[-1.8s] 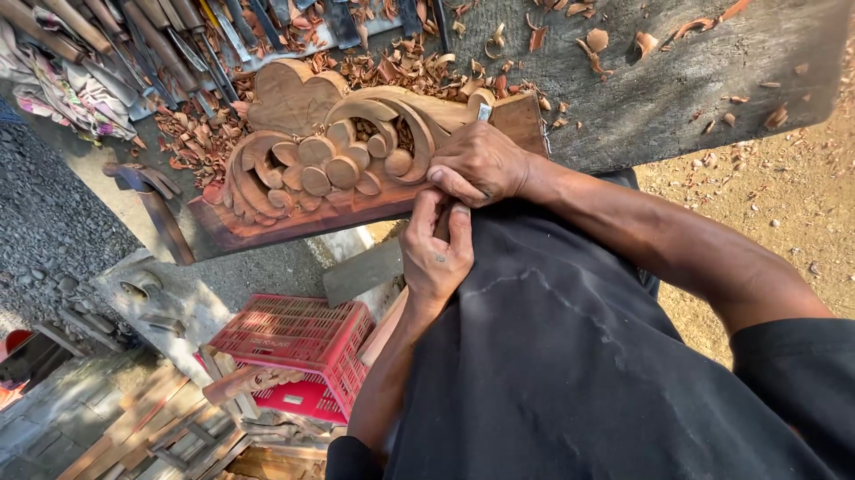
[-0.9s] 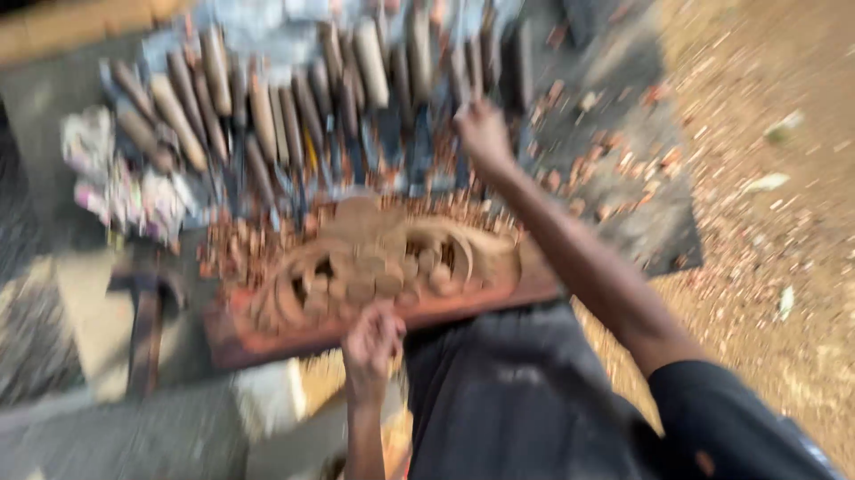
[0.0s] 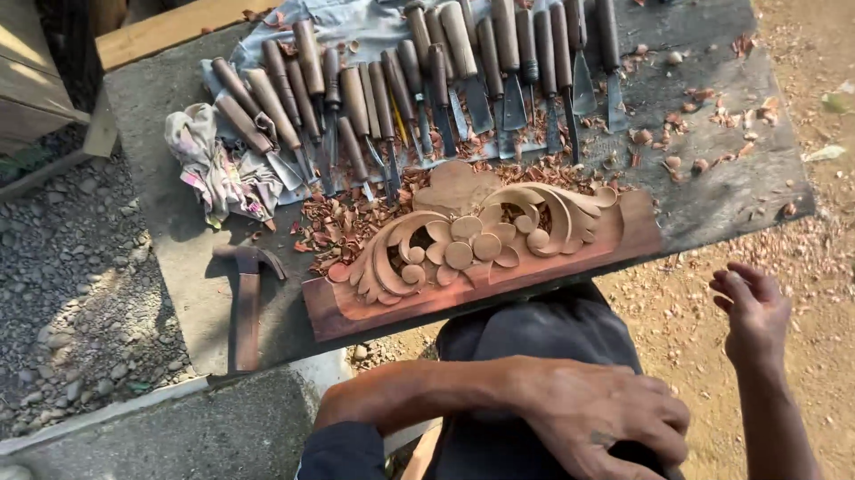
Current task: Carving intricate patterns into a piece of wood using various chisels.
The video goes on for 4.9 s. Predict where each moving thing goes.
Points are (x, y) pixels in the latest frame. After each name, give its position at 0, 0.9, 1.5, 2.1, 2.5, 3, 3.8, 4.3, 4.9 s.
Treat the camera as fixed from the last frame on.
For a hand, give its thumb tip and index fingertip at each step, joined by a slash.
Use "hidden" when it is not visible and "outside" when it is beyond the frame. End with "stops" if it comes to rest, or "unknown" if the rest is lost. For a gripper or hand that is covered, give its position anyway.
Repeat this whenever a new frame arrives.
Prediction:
narrow chisel with dark wooden handle: (566, 83) (566, 83) (566, 83) (566, 83) (542, 145) (544, 210) (493, 262) (483, 271) (488, 278)
claw hammer with wooden handle: (248, 299) (248, 299) (248, 299) (205, 294) (207, 289) (435, 275) stops
left hand: outside/(674, 475) (441, 335)/(446, 344) (242, 326)/(211, 314) (223, 298)/(202, 296) (233, 298)/(212, 297) (247, 270)/(231, 263) (463, 291)/(468, 285) (451, 288)/(458, 282) (461, 293)/(466, 282)
right hand: (731, 272)/(730, 263) (692, 245)/(685, 234) (490, 309)/(495, 262) (535, 231)/(535, 222) (526, 156)/(535, 148) (538, 241)/(531, 208) (449, 284)/(465, 276) (447, 269)/(461, 275) (459, 264)/(469, 280)

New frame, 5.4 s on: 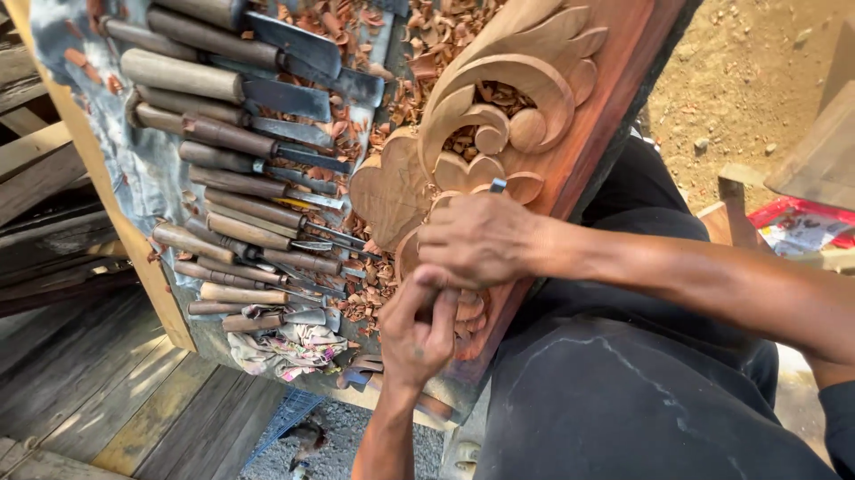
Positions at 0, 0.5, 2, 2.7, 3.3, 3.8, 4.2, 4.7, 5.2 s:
narrow chisel with dark wooden handle: (457, 256) (456, 245) (468, 235) (458, 256) (465, 240) (468, 232) (469, 231) (471, 226) (469, 244)
left hand: (451, 285)/(450, 279) (449, 272)/(451, 265) (464, 269)/(451, 241) (451, 294)/(452, 283) (463, 276)/(458, 269) (467, 270)/(469, 265) (472, 268)/(472, 265) (439, 334)/(445, 335) (470, 289)/(462, 266)
right hand: (420, 279)/(452, 258) (414, 261)/(445, 248) (422, 251)/(458, 247) (425, 287)/(451, 265) (430, 268)/(453, 245) (434, 266)/(459, 242) (430, 257)/(468, 241) (434, 233)/(472, 220) (440, 282)/(464, 251)

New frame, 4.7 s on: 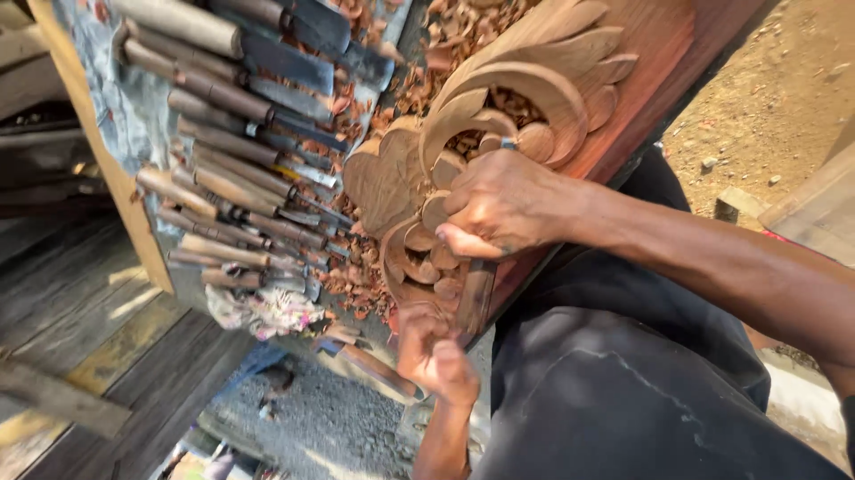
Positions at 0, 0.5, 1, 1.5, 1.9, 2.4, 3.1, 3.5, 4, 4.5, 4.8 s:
narrow chisel with dark wooden handle: (488, 240) (481, 252) (488, 249) (494, 240) (491, 241) (493, 242) (491, 257) (493, 239) (499, 226) (495, 210) (495, 216)
left hand: (443, 337)/(449, 335) (477, 291)/(471, 267) (485, 287)/(481, 280) (495, 274)/(492, 273) (495, 280)/(491, 264) (499, 278)/(495, 263) (502, 299)/(471, 281) (503, 282)/(493, 265) (507, 261)/(497, 250) (526, 300)/(507, 318) (526, 304)/(526, 327)
right hand: (447, 234)/(487, 224) (448, 281)/(475, 252) (451, 277)/(478, 249) (450, 264)/(483, 246) (453, 267)/(486, 246) (453, 254)/(487, 244) (453, 274)/(487, 261) (463, 283)/(479, 253) (460, 253)/(491, 237) (459, 222)/(489, 207) (460, 227)/(492, 202)

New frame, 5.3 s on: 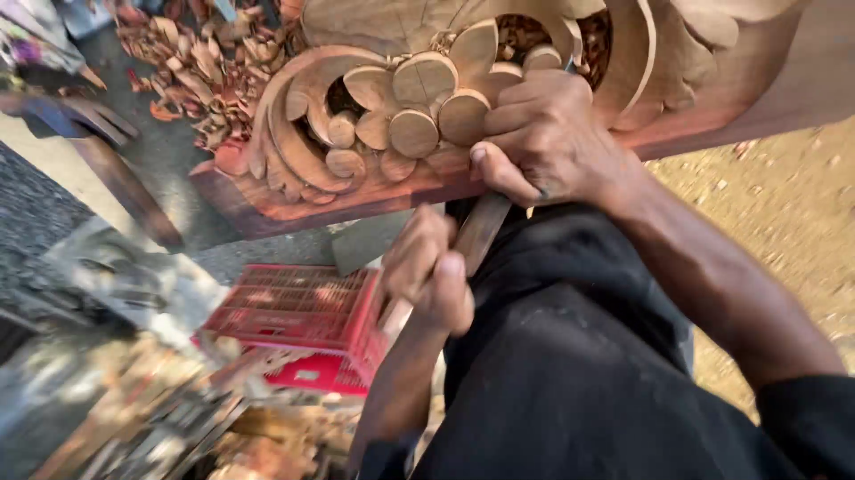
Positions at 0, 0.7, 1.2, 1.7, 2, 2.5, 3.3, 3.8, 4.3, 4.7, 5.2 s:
narrow chisel with dark wooden handle: (516, 165) (514, 151) (507, 217) (520, 202) (524, 196) (524, 194) (504, 195) (514, 182) (540, 161) (542, 178) (552, 181)
left hand: (454, 250)/(438, 266) (461, 218)/(442, 246) (502, 263)/(505, 236) (518, 247)/(514, 228) (518, 243)/(514, 224) (516, 256)/(507, 236) (477, 294)/(469, 297) (516, 237)/(509, 220) (537, 216)/(529, 206) (519, 262)/(498, 242) (554, 291)/(516, 303)
right hand: (478, 152)/(512, 164) (477, 139)/(496, 157) (473, 232)/(507, 215) (472, 220)/(499, 209) (474, 207)/(510, 204) (475, 205)/(506, 208) (470, 180)/(503, 184) (477, 200)/(513, 189) (491, 182)/(510, 183) (495, 180)/(512, 181) (500, 179)/(534, 178)

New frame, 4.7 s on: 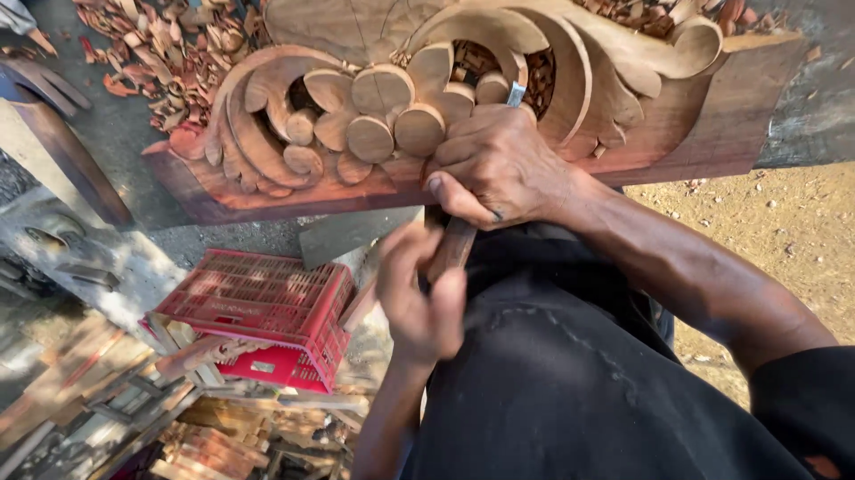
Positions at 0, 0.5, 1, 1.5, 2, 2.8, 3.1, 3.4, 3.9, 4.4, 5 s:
narrow chisel with dark wooden handle: (477, 187) (486, 190) (483, 195) (492, 209) (495, 180) (490, 177) (492, 178) (490, 174) (494, 173) (498, 170) (571, 273)
left hand: (449, 260)/(433, 241) (477, 288)/(447, 298) (434, 321)/(421, 338) (497, 258)/(477, 237) (492, 227)/(488, 207) (481, 273)/(450, 284) (494, 233)/(482, 207) (491, 229)/(487, 215) (491, 227)/(491, 221) (498, 224)/(496, 216) (543, 312)/(535, 297)
right hand: (436, 184)/(453, 186) (441, 184)/(474, 185) (441, 175)/(472, 179) (456, 213)/(494, 210) (455, 185)/(469, 187) (463, 173)/(464, 166) (466, 193)/(495, 180) (466, 194)/(495, 181) (471, 185)/(496, 176) (472, 181)/(495, 174) (536, 259)/(552, 264)

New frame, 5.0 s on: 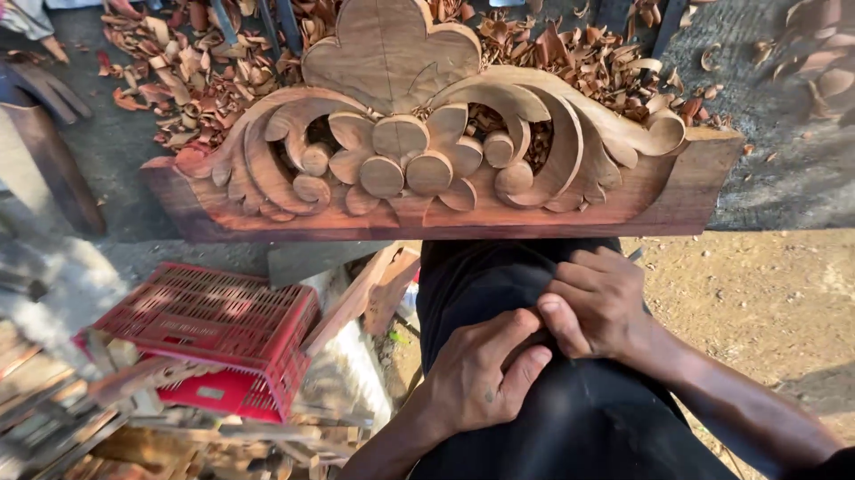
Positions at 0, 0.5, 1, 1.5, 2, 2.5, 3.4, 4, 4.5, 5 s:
narrow chisel with dark wooden handle: (574, 317) (561, 283) (578, 245) (582, 243) (585, 242) (593, 240) (601, 229) (601, 242) (594, 231) (605, 208)
left hand: (546, 352)/(539, 336) (542, 317)/(553, 312) (554, 265)/(560, 254) (553, 265)/(561, 256) (559, 265)/(573, 253) (573, 265)/(583, 252) (575, 256)/(574, 251) (588, 271)/(591, 263) (569, 257)/(560, 260) (581, 237)/(575, 239)
right hand: (543, 299)/(556, 305) (512, 288)/(540, 275) (544, 236)/(560, 236) (552, 226)/(562, 235) (560, 224)/(572, 235) (570, 223)/(581, 238) (585, 220)/(592, 235) (586, 224)/(592, 240) (583, 225)/(590, 237) (593, 201)/(596, 215)

